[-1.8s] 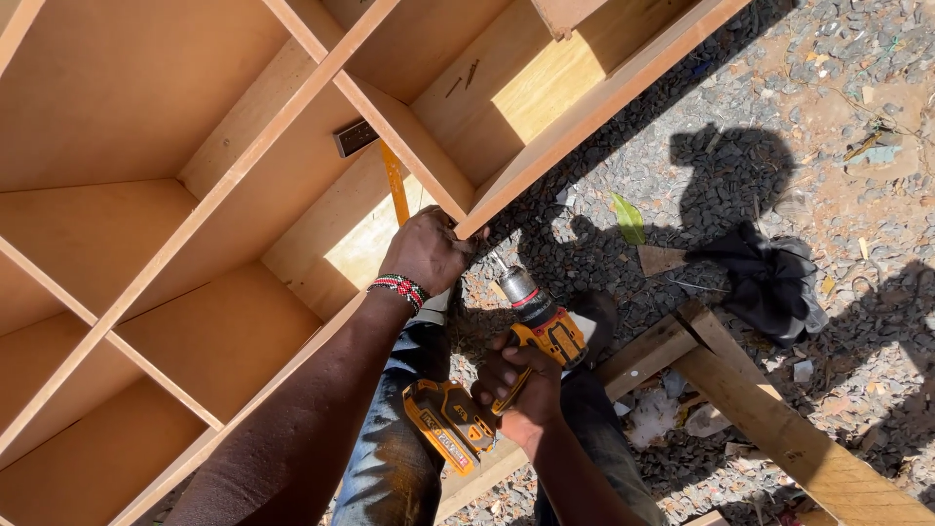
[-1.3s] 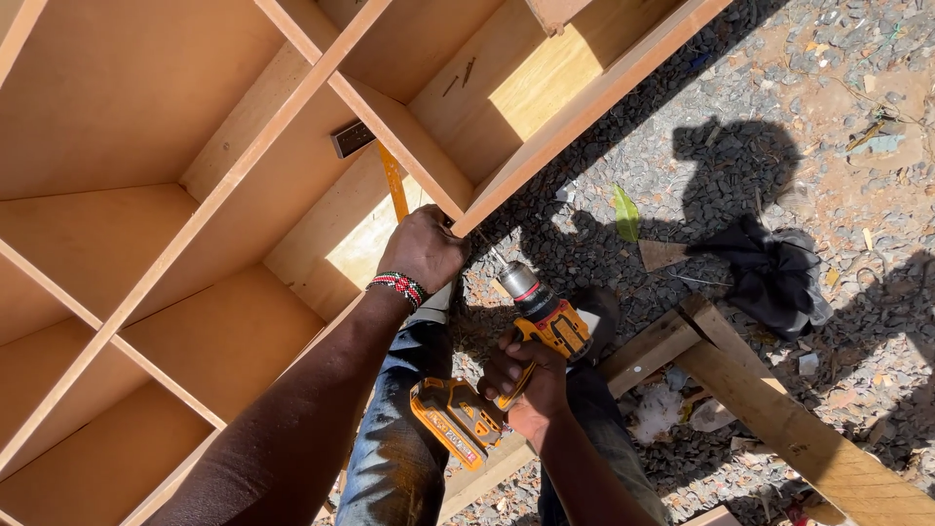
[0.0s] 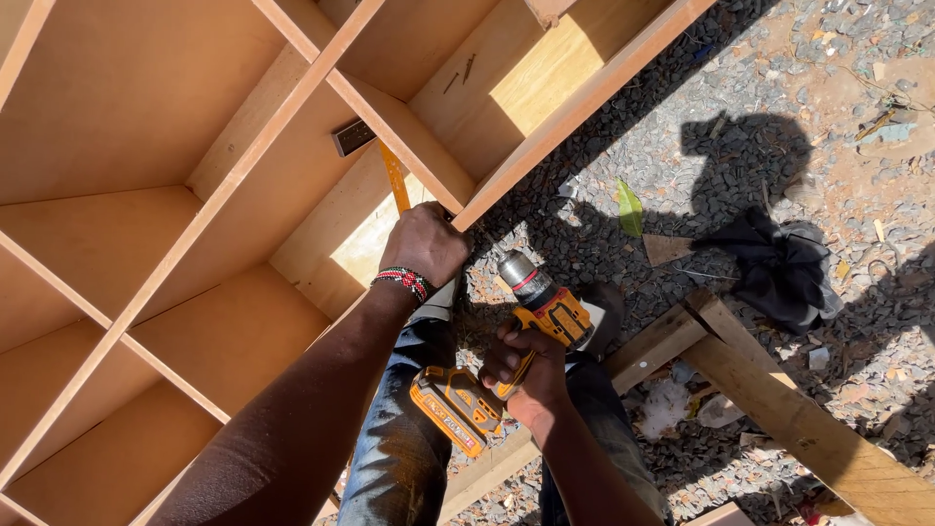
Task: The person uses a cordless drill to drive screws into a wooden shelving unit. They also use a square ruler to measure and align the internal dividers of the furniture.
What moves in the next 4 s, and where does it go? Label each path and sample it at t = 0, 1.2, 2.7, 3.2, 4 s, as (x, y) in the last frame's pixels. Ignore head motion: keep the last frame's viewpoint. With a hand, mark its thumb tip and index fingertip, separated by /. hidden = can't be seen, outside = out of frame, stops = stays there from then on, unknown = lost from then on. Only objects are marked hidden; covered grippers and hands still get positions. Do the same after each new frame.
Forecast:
yellow and black square ruler: (390, 164) (390, 164) (401, 246) (414, 239) (415, 239)
left hand: (475, 239)/(457, 235) (461, 192)/(470, 197) (404, 188)/(380, 204) (416, 183)/(405, 194) (416, 182)/(420, 184)

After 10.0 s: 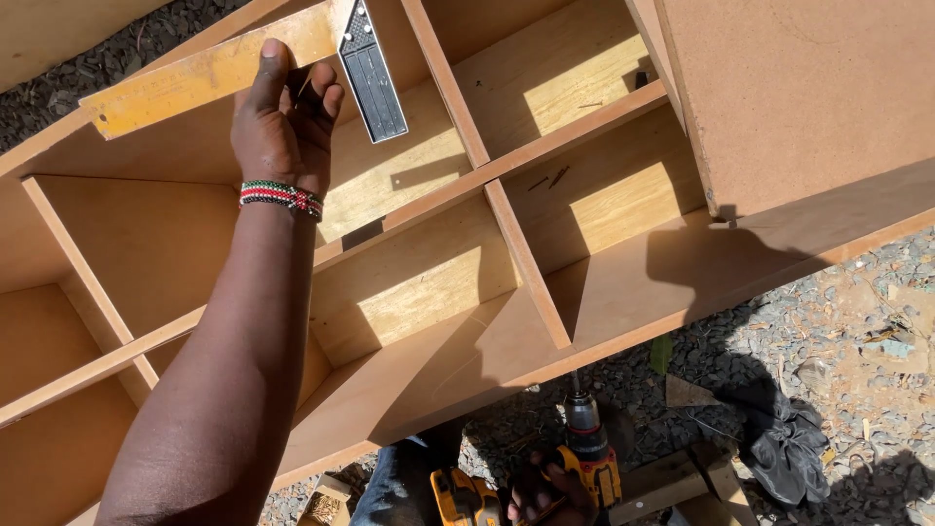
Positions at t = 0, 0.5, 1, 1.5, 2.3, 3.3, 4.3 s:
yellow and black square ruler: (267, 45) (408, 308) (430, 376) (460, 364) (477, 370) (447, 349) (398, 313)
left hand: (287, 50)/(302, 70) (397, 316)/(419, 310) (404, 388)/(445, 375) (435, 373)/(448, 360) (465, 380)/(470, 362) (429, 355)/(439, 348) (552, 326)/(540, 356)

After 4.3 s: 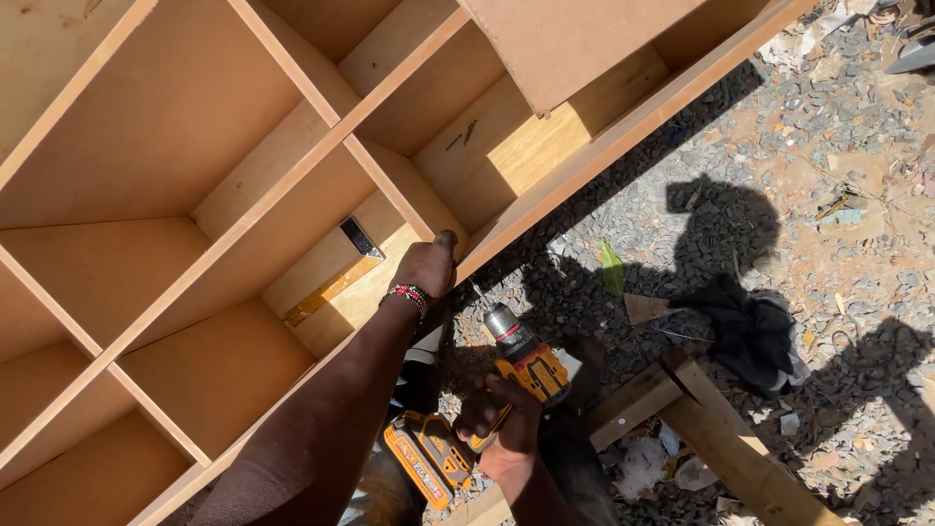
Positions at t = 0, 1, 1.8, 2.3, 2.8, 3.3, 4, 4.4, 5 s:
orange cordless drill: (523, 374) (517, 362) (510, 359) (504, 353) (504, 365) (507, 351) (516, 351) (521, 351) (528, 344)
short wooden divider panel: (409, 190) (406, 189) (404, 189) (401, 186) (400, 194) (409, 186) (387, 196) (397, 200) (381, 202)
left hand: (447, 240)/(442, 269) (442, 247)/(441, 261) (442, 252)/(447, 245) (444, 242)/(447, 240) (448, 245)/(447, 241) (448, 238)/(432, 279) (420, 270)/(418, 290) (413, 282)/(423, 283) (390, 295)/(417, 276)
right hand: (489, 374)/(477, 386) (485, 369)/(479, 384) (478, 361)/(473, 376) (473, 361)/(456, 358) (467, 362)/(452, 346) (472, 352)/(462, 359) (477, 362)/(474, 367) (498, 348)/(460, 341) (498, 344)/(493, 365)

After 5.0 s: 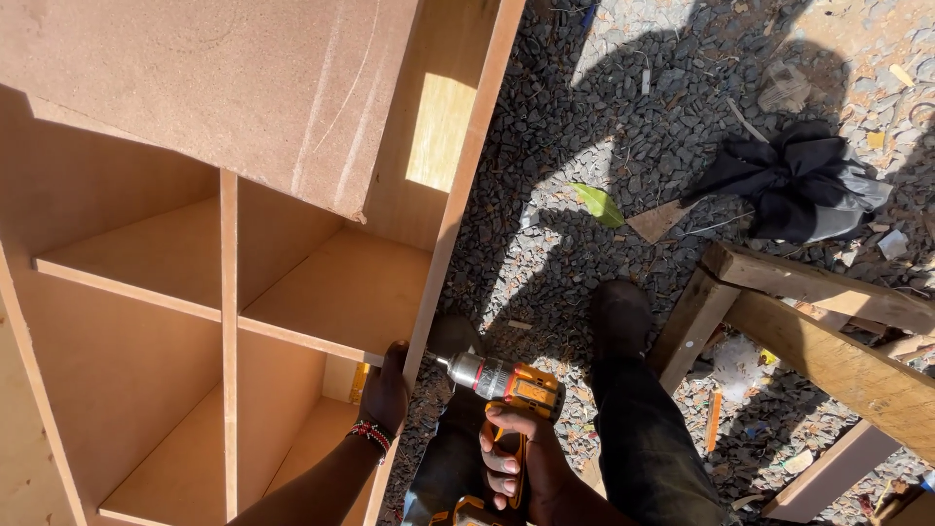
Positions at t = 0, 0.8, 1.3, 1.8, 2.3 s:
left hand: (397, 373)/(409, 343) (399, 374)/(409, 345) (405, 342)/(412, 365) (401, 371)/(414, 346) (366, 337)/(384, 369)
right hand: (489, 413)/(490, 443) (490, 421)/(497, 443) (490, 418)/(495, 437) (484, 415)/(467, 430) (499, 406)/(478, 413)

